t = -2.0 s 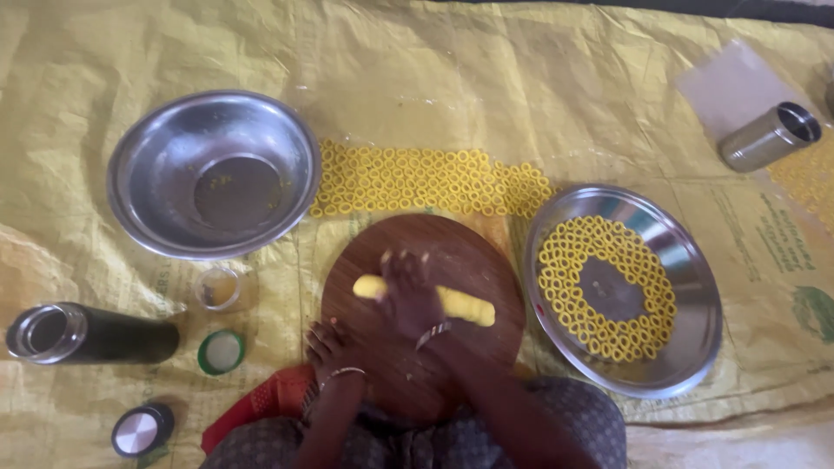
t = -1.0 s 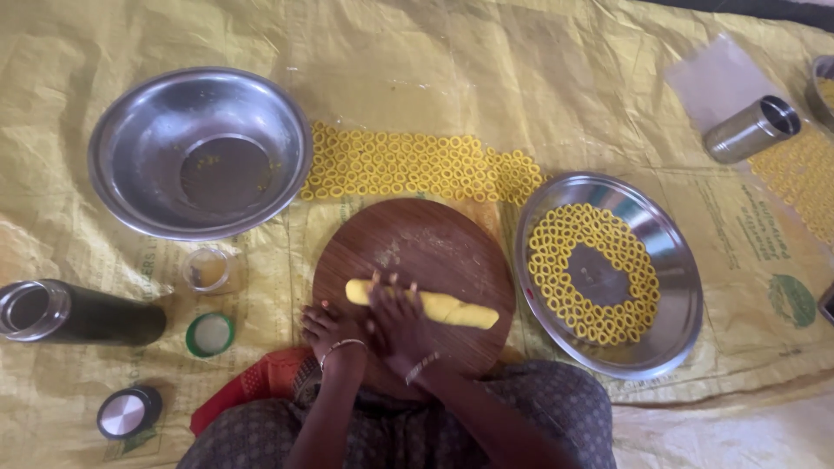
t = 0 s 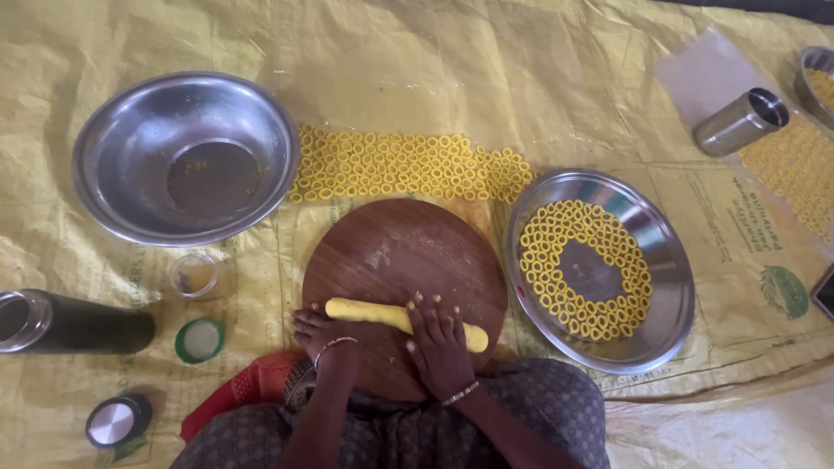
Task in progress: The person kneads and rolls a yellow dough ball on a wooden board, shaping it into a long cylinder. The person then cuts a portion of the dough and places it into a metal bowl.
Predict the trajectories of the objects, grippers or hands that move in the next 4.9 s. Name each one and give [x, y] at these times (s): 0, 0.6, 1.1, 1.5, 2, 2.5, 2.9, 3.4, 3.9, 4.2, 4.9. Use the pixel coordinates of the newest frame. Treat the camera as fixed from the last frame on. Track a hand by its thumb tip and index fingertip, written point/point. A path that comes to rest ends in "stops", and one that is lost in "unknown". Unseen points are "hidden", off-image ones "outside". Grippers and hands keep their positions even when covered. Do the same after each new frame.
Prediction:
yellow dough: [407, 320] [408, 288] [404, 318] [404, 250] [418, 282] [413, 267] [409, 243] [400, 303] [401, 242] [401, 264] [389, 273]
left hand: [340, 328]/[309, 302] [337, 323]/[308, 301] [346, 327]/[309, 299] [333, 328]/[308, 304] [351, 310]/[324, 286] [343, 323]/[314, 302] [340, 328]/[313, 302] [348, 333]/[311, 301] [333, 326]/[307, 301] [344, 331]/[310, 305] [334, 326]/[309, 305]
right hand: [410, 340]/[413, 300] [409, 288]/[423, 259] [425, 360]/[433, 320] [415, 221]/[425, 192] [426, 306]/[425, 270] [440, 263]/[454, 227] [440, 232]/[456, 204] [464, 342]/[468, 305] [447, 230]/[457, 207] [445, 278]/[459, 249] [449, 241]/[457, 213]

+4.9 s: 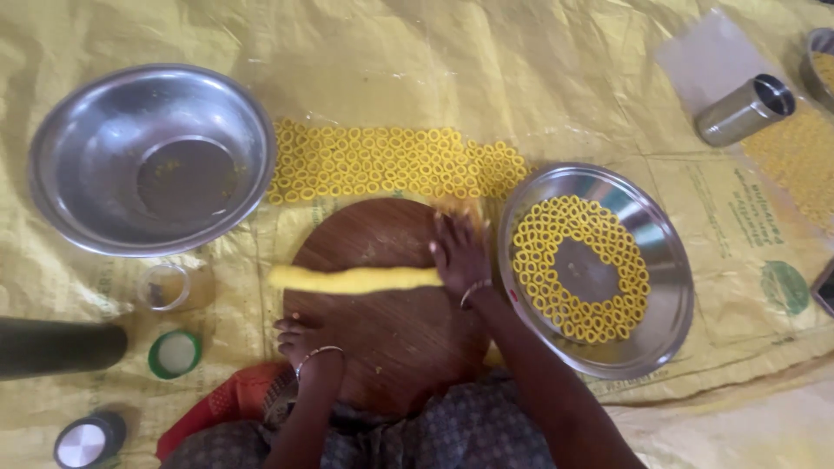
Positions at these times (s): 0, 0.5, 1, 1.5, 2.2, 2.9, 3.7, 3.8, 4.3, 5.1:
yellow dough: [373, 279] [376, 282] [368, 301] [372, 278] [364, 278] [386, 304] [431, 288] [432, 287] [430, 284] [416, 280]
left hand: [316, 333]/[290, 312] [325, 330]/[292, 308] [324, 330]/[292, 307] [327, 334]/[293, 313] [322, 328]/[293, 308] [289, 298]/[301, 269] [448, 302]/[457, 277] [453, 319]/[464, 290] [343, 356]/[320, 298] [341, 340]/[316, 298]
right hand: [435, 245]/[444, 215] [429, 313]/[438, 273] [401, 301]/[412, 263] [400, 293]/[403, 254] [360, 263]/[369, 226] [391, 334]/[389, 295] [502, 284]/[493, 268] [504, 286]/[500, 266] [400, 294]/[412, 257] [378, 308]/[385, 263]

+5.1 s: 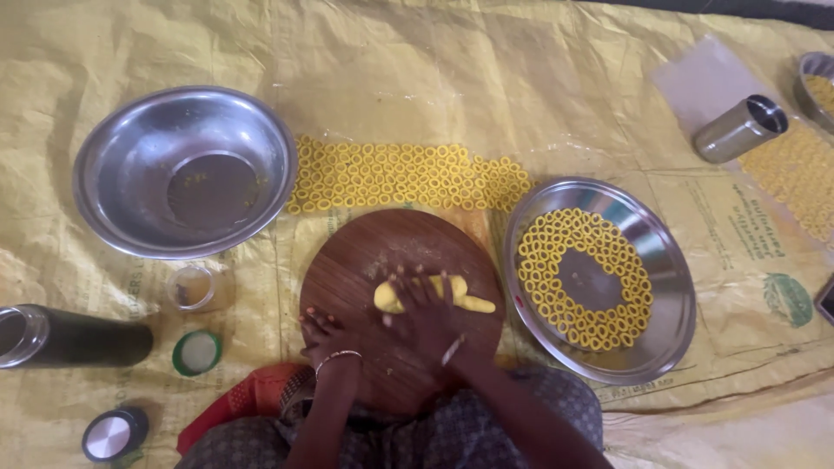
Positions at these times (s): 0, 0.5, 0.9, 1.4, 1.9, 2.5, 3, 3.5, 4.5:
yellow dough: [424, 293] [415, 281] [406, 270] [417, 319] [412, 319] [412, 317] [410, 301] [404, 280] [395, 256]
right hand: [388, 320]/[394, 277] [375, 293]/[378, 253] [364, 255]/[371, 226] [438, 352]/[430, 328] [461, 305]/[454, 287] [423, 307]/[428, 277] [398, 296]/[409, 259] [386, 263]/[386, 234] [340, 239]/[339, 206]

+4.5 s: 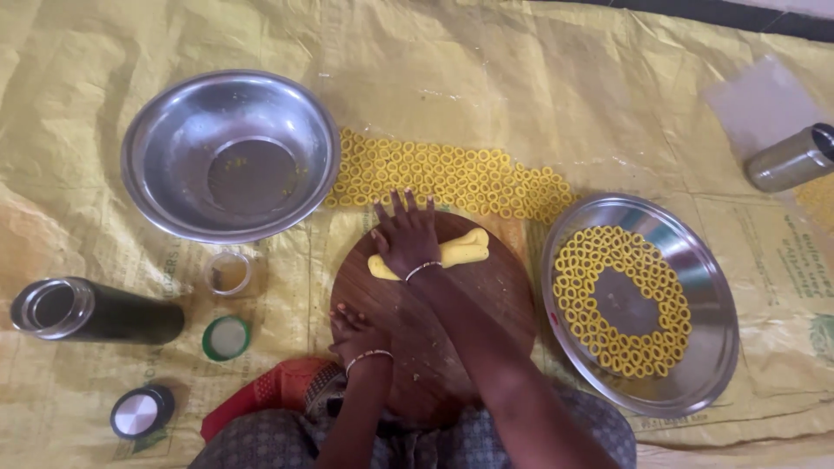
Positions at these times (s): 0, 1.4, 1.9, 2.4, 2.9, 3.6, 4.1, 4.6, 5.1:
yellow dough: [429, 257] [440, 287] [452, 321] [506, 289] [510, 330] [508, 293] [447, 313] [440, 241] [445, 318]
right hand: [374, 234]/[376, 199] [380, 312]/[373, 275] [404, 353]/[393, 316] [521, 270]/[531, 249] [499, 342]/[518, 302] [501, 303]/[519, 260] [445, 351]/[452, 308] [407, 217]/[413, 188] [428, 371]/[421, 334]

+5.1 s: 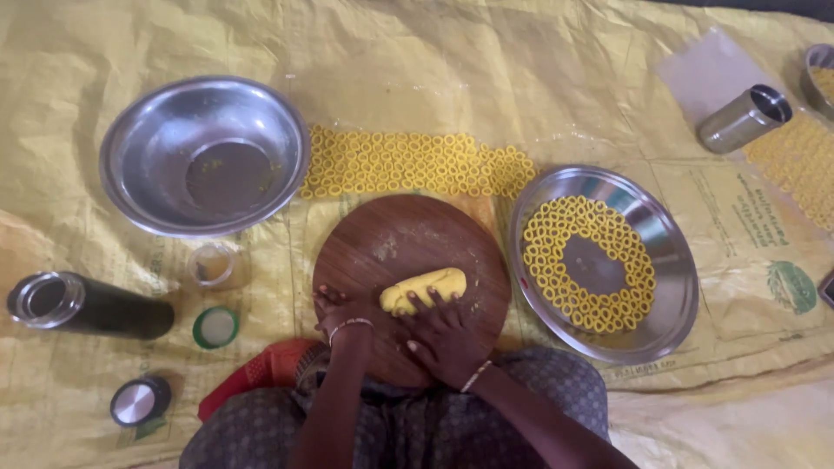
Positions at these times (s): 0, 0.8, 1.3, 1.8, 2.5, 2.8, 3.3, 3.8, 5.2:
yellow dough: [424, 290] [402, 238] [422, 293] [407, 235] [435, 295] [427, 271] [422, 249] [426, 288] [419, 280]
right hand: [412, 341]/[403, 307] [359, 218]/[359, 192] [405, 345]/[395, 312] [363, 219]/[363, 190] [436, 326]/[427, 295] [428, 286]/[423, 252] [419, 238]/[427, 208] [444, 325]/[440, 288] [444, 282]/[441, 264]

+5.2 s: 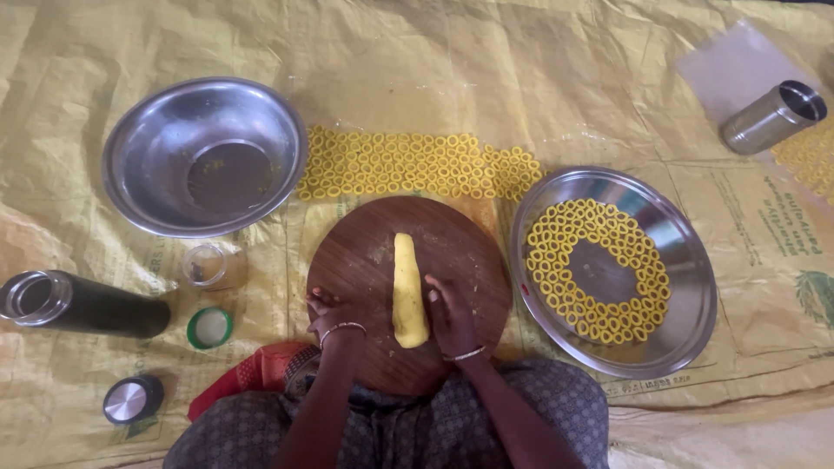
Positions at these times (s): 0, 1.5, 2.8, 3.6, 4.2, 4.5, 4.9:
left hand: [361, 328]/[342, 292] [357, 327]/[335, 296] [353, 325]/[333, 297] [354, 323]/[331, 297] [346, 327]/[323, 295] [338, 327]/[322, 296] [417, 302]/[361, 271]
right hand: [432, 295]/[429, 276] [474, 267]/[448, 249] [492, 256]/[483, 289] [524, 262]/[466, 233] [518, 259]/[510, 295] [536, 254]/[481, 225] [505, 251]/[461, 235]

